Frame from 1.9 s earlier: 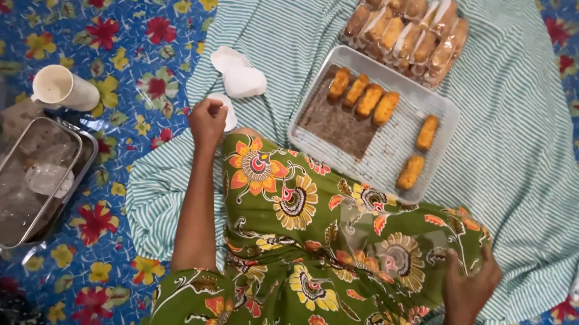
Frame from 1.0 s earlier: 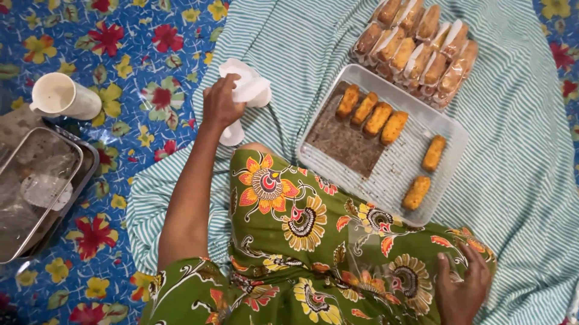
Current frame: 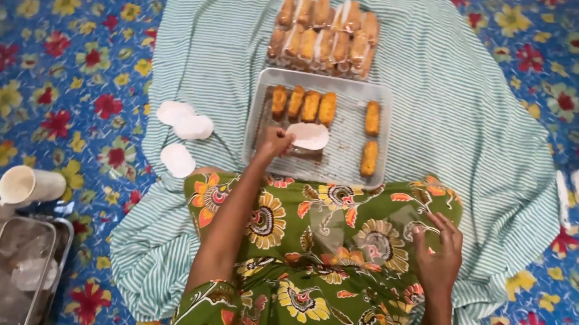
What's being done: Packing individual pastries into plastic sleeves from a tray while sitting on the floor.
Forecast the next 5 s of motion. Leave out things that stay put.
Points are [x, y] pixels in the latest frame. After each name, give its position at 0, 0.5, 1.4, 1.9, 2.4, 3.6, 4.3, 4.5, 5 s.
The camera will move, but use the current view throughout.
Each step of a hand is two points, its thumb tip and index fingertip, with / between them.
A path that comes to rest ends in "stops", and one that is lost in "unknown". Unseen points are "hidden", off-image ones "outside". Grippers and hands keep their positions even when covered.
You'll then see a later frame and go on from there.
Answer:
white oval paper liner: [308, 136] [306, 144] [307, 143] [307, 143] [307, 143] [307, 143] [307, 143] [313, 148] [312, 145]
golden oblong pastry: [369, 158] [369, 158] [369, 157] [369, 156] [368, 164] [369, 162] [315, 142] [312, 145] [311, 145]
left hand: [295, 135]/[290, 145] [298, 142]/[285, 154] [368, 172]/[358, 168] [372, 166]/[361, 164] [372, 173]/[361, 166] [373, 172]/[363, 164] [304, 149]/[308, 131] [304, 146]/[307, 134] [313, 138]/[308, 128]
right hand: [417, 229]/[428, 215] [427, 228]/[439, 215] [375, 139]/[375, 140] [371, 143]/[372, 139] [367, 143]/[368, 140] [367, 159]/[370, 151] [323, 143]/[328, 132] [321, 145]/[325, 136] [320, 148]/[325, 138]

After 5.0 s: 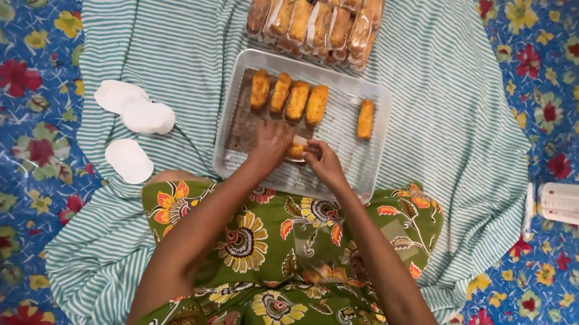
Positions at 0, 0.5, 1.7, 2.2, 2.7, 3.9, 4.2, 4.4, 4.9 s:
clear plastic sleeve: hidden [395, 242] [395, 242] [395, 242] [364, 261] [356, 277] [359, 282] [356, 277] [349, 258]
left hand: [294, 145]/[290, 135] [282, 141]/[279, 135] [298, 164]/[290, 166] [313, 192]/[316, 187] [318, 196]/[320, 193] [365, 266]/[346, 268] [365, 275]/[348, 277] [350, 262]/[349, 258] [348, 244]/[326, 247]
right hand: [301, 156]/[307, 142] [307, 157]/[313, 141] [408, 202]/[383, 177] [370, 252]/[372, 231] [366, 254]/[370, 248] [374, 271]/[373, 252] [368, 267]/[365, 261] [366, 265]/[363, 261] [357, 241]/[352, 229]

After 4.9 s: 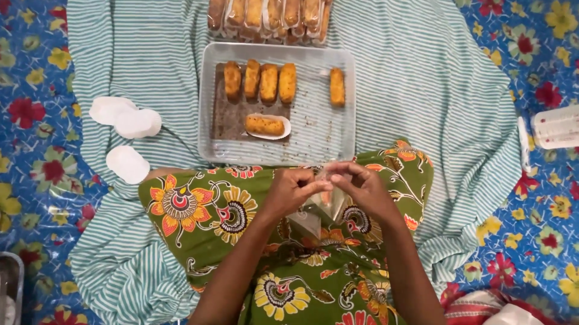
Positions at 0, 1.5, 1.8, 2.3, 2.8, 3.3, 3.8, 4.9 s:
clear plastic sleeve: [328, 196] [321, 201] [324, 217] [327, 232] [321, 215] [319, 199] [315, 176] [351, 195]
left hand: [329, 188]/[310, 195] [324, 182]/[308, 195] [327, 198]/[320, 200] [324, 199]/[318, 219] [313, 187]/[314, 197] [299, 165]/[306, 166] [303, 172]/[303, 165] [327, 208]/[334, 205]
right hand: [331, 178]/[327, 169] [334, 177]/[334, 174] [332, 191]/[330, 193] [331, 203]/[326, 199] [340, 186]/[335, 185] [331, 172]/[322, 171] [319, 186]/[315, 158] [378, 178]/[353, 143]

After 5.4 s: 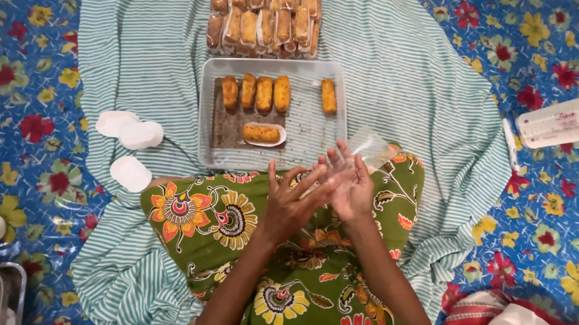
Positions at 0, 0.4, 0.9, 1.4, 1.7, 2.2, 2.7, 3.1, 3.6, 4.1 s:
white oval paper liner: [266, 135] [266, 135] [266, 135] [271, 133] [271, 134] [271, 133] [313, 156] [331, 172] [342, 173] [335, 173]
golden oblong pastry: [261, 134] [261, 134] [261, 134] [266, 130] [266, 132] [268, 132] [305, 160] [323, 177] [335, 178] [330, 173]
clear plastic sleeve: [355, 161] [346, 159] [351, 149] [350, 131] [350, 129] [352, 128] [364, 127] [368, 145] [364, 149] [343, 159]
left hand: [326, 196]/[335, 182] [327, 190]/[333, 172] [288, 155]/[285, 132] [259, 147]/[268, 119] [263, 141]/[266, 125] [265, 139]/[264, 131] [303, 174]/[307, 148] [322, 192]/[322, 165] [334, 190]/[328, 174] [330, 193]/[321, 161]
right hand: [358, 158]/[340, 143] [352, 152]/[335, 141] [359, 138]/[343, 128] [358, 122]/[343, 113] [357, 121]/[342, 111] [362, 120]/[346, 109] [371, 122]/[354, 109] [375, 141]/[354, 126] [365, 158]/[344, 139] [351, 156]/[340, 140]

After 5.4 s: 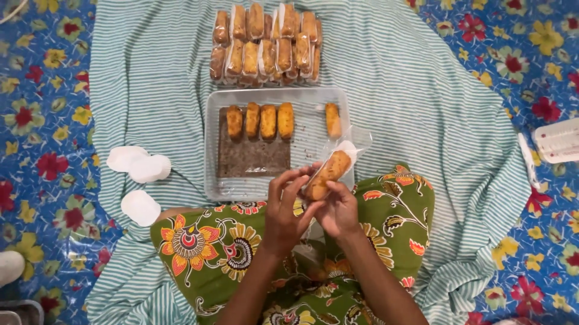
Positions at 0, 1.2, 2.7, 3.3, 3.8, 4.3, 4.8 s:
white oval paper liner: [333, 170] [310, 182] [306, 173] [306, 187] [304, 192] [314, 179] [327, 168]
golden oblong pastry: [328, 175] [309, 191] [304, 181] [303, 195] [300, 197] [313, 184] [329, 172]
clear plastic sleeve: [334, 169] [311, 185] [306, 179] [306, 193] [304, 196] [315, 186] [329, 177]
left hand: [322, 199]/[305, 175] [308, 214]/[299, 213] [294, 211]/[286, 207] [289, 220]/[282, 224] [288, 222]/[281, 225] [303, 224]/[292, 213] [280, 184]/[271, 170]
right hand: [328, 183]/[313, 162] [336, 174]/[339, 143] [326, 176]/[304, 160] [319, 198]/[302, 176] [318, 197]/[301, 176] [327, 177]/[306, 171] [340, 169]/[324, 163]

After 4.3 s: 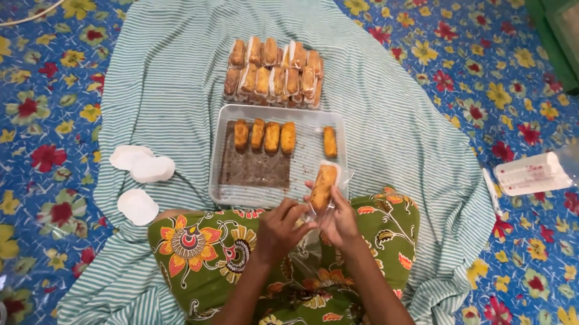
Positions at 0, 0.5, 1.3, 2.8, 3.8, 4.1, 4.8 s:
white oval paper liner: [325, 183] [332, 178] [326, 222] [317, 208] [309, 186] [312, 190] [315, 204]
golden oblong pastry: [323, 188] [334, 182] [322, 220] [316, 213] [311, 193] [314, 197] [318, 212]
clear plastic sleeve: [325, 190] [334, 186] [327, 223] [317, 211] [310, 189] [313, 192] [316, 205]
left hand: [316, 220]/[306, 210] [288, 191]/[280, 177] [300, 195]/[301, 183] [304, 195]/[303, 197] [294, 177]/[293, 183] [302, 194]/[291, 192] [297, 192]/[287, 199]
right hand: [334, 184]/[313, 179] [344, 179]/[329, 174] [331, 215]/[318, 206] [330, 208]/[325, 205] [327, 180]/[333, 189] [330, 184]/[335, 193] [336, 200]/[348, 211]

